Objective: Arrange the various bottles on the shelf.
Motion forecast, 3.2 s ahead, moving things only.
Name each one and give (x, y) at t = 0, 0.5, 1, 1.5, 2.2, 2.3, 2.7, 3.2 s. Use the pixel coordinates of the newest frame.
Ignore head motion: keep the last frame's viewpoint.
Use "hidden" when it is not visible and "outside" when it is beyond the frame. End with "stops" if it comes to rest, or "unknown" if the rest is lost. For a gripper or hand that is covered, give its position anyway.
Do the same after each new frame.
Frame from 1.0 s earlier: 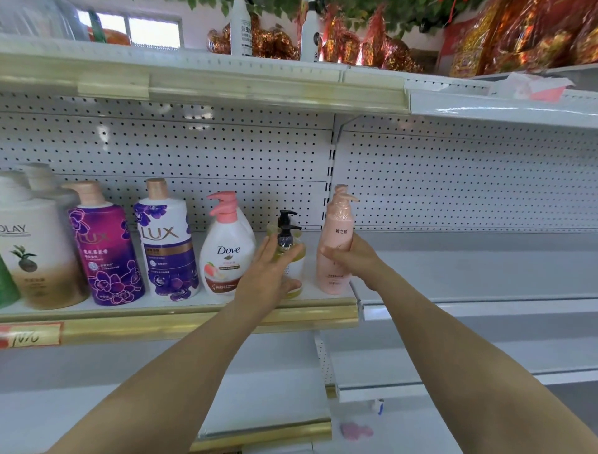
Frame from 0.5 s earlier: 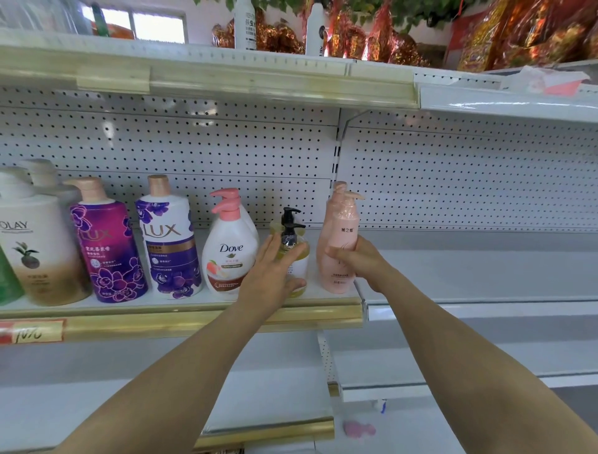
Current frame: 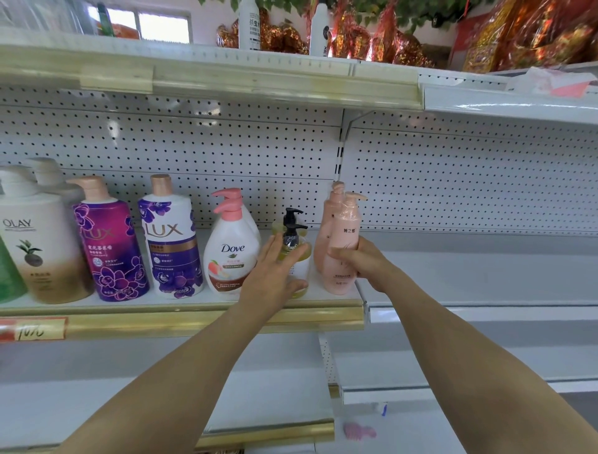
pale pink pump bottle: (342, 247) (336, 246) stops

